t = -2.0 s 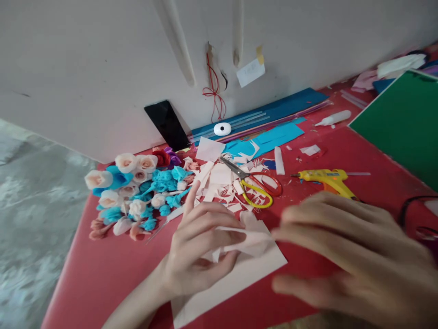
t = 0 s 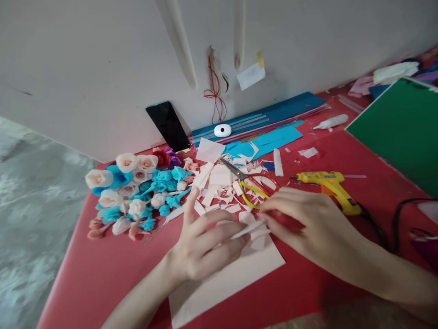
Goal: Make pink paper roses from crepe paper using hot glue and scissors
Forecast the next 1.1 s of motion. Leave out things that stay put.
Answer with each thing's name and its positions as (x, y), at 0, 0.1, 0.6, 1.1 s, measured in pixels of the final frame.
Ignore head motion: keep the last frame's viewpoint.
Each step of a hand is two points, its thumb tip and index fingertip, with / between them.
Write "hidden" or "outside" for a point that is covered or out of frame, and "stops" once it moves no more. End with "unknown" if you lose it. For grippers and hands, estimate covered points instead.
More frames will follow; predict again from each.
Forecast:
pink paper rose on a wire stem: (243, 232) (245, 230) (251, 240) (244, 235)
yellow hot glue gun: (329, 182) (329, 182) (331, 183) (348, 169)
left hand: (242, 232)/(240, 243) (241, 229)/(238, 242) (239, 238)/(250, 244) (230, 239)/(238, 244)
right hand: (268, 212)/(265, 218) (273, 200)/(269, 204) (344, 189)/(349, 199) (352, 190)/(353, 180)

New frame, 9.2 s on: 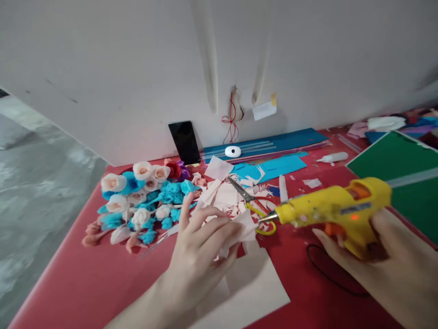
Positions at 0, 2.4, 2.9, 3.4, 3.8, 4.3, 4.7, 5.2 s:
pink paper rose on a wire stem: (240, 230) (253, 262) (258, 256) (258, 255) (254, 272) (249, 267) (250, 265) (255, 254)
yellow hot glue gun: (342, 208) (312, 201) stops
left hand: (234, 234)/(242, 232) (248, 261)/(258, 258) (250, 262)/(262, 261) (250, 265)/(265, 263) (248, 267)/(263, 259) (247, 265)/(259, 244) (247, 268)/(260, 243) (273, 305)/(253, 214)
right hand: (320, 227)/(355, 237) (286, 279)/(268, 271) (283, 273)/(271, 265) (280, 271)/(272, 260) (283, 275)/(273, 264) (281, 276)/(274, 264) (274, 263)/(270, 263) (279, 259)/(282, 258)

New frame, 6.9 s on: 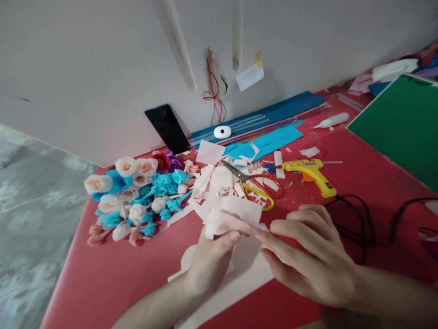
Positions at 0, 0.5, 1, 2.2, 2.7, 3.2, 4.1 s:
pink paper rose on a wire stem: (229, 219) (231, 228) (228, 224) (220, 224) (212, 211) (199, 200) (224, 222)
left hand: (240, 230)/(247, 227) (249, 242)/(252, 237) (245, 234)/(244, 231) (241, 229)/(247, 227) (238, 219)/(235, 228) (228, 205)/(217, 225) (239, 233)/(241, 233)
right hand: (265, 239)/(258, 234) (277, 240)/(266, 235) (275, 245)/(259, 236) (252, 231)/(258, 243) (249, 238)/(256, 249) (270, 208)/(253, 203) (253, 234)/(266, 257)

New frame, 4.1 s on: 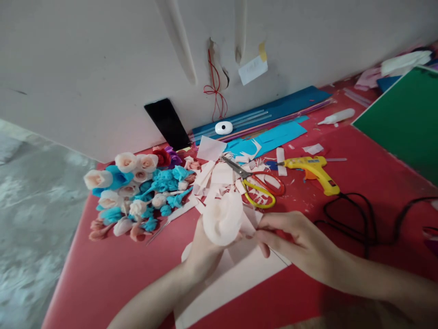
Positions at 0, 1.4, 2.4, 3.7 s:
pink paper rose on a wire stem: (225, 218) (236, 227) (254, 235) (247, 220)
left hand: (240, 230)/(242, 230) (255, 248)/(251, 239) (262, 244)/(265, 230) (250, 223)/(251, 219)
right hand: (255, 231)/(267, 255) (255, 241)/(258, 249) (272, 232)/(266, 237) unknown

